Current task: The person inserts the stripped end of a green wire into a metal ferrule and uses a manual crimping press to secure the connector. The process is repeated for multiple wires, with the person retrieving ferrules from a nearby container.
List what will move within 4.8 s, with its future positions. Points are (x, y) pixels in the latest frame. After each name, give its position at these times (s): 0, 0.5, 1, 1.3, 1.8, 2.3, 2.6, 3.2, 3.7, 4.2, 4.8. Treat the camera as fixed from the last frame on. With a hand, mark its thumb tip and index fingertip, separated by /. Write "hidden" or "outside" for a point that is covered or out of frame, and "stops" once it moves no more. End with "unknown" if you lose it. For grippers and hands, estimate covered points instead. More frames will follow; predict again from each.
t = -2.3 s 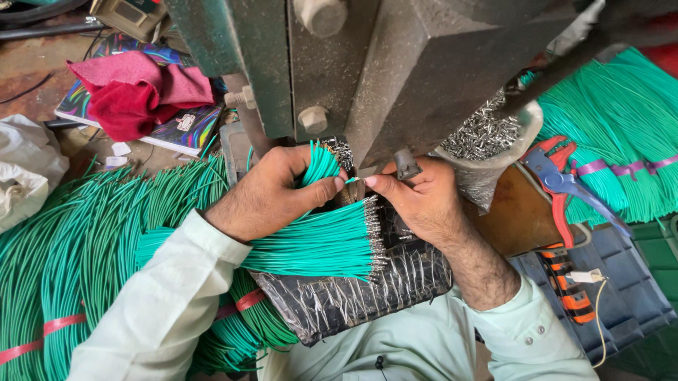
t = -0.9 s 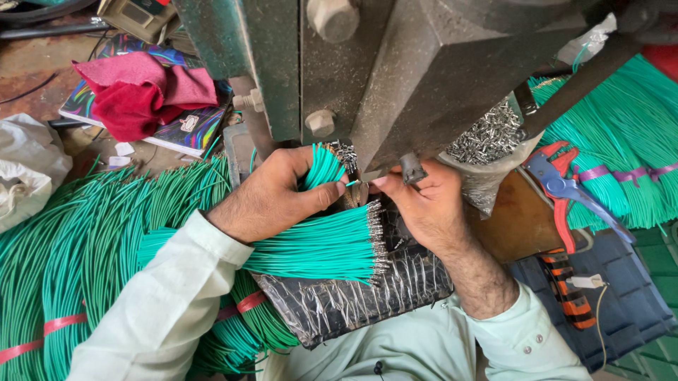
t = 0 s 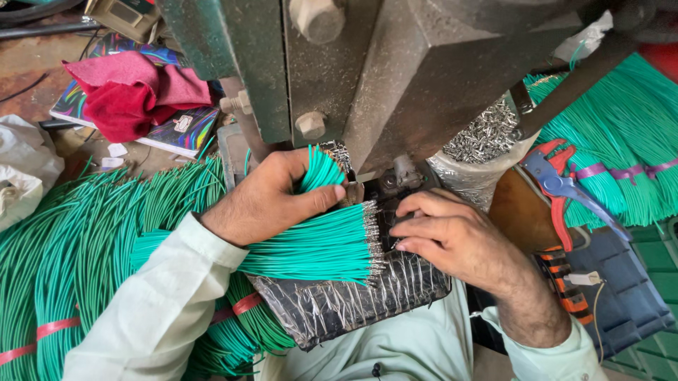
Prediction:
bunch of green wires: (320, 173) (322, 168) (322, 168) (319, 167) (322, 171) (336, 208) (324, 176) (320, 169) (315, 163) stops
left hand: (339, 198)/(337, 193) (339, 189)/(332, 194) (342, 189)/(335, 196) (339, 189)/(334, 194) (341, 198)/(340, 188) (343, 229)/(342, 209) (340, 200)/(342, 200) (336, 197)/(338, 189) (335, 184)/(331, 184) stops
right hand: (400, 239)/(397, 231) (392, 180)/(391, 173) (372, 182)/(376, 185) (372, 182)/(376, 184) (458, 136)/(454, 120) (468, 155)/(466, 145) (437, 226)/(424, 216) (411, 213)/(416, 201) (411, 178)/(412, 175) (366, 175)/(364, 169) (372, 188)/(367, 179)

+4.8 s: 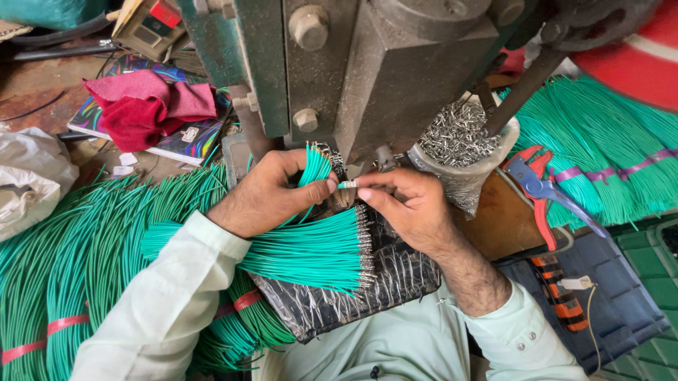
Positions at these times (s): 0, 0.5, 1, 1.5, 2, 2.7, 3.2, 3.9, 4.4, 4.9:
bunch of green wires: (315, 169) (315, 175) (316, 170) (317, 170) (322, 177) (315, 157) (315, 156) (314, 151) (321, 147) (329, 151)
left hand: (333, 188)/(333, 188) (335, 203)/(330, 200) (332, 188)/(333, 191) (332, 188)/(328, 192) (337, 204)/(337, 201) (331, 178)/(328, 181) (332, 177)/(324, 180) (330, 171)/(329, 170) (335, 167)/(335, 168) (340, 178)/(343, 172)
right hand: (367, 195)/(363, 187) (401, 205)/(393, 195) (363, 183)/(360, 179) (362, 184)/(359, 180) (393, 230)/(393, 222) (362, 168)/(358, 163) (358, 168)/(355, 165) (357, 162)/(352, 154) (366, 160)/(361, 151) (384, 178)/(374, 166)

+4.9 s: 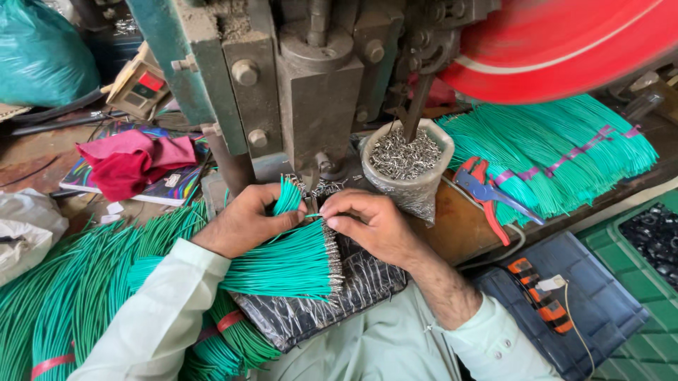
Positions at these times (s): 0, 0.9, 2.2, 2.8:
bunch of green wires: (288, 198) (275, 211) stops
left hand: (300, 219)/(303, 215) (289, 234)/(289, 235) stops
right hand: (335, 214)/(326, 205) (405, 161)/(400, 154) (317, 218)/(315, 216) (318, 226)/(314, 219)

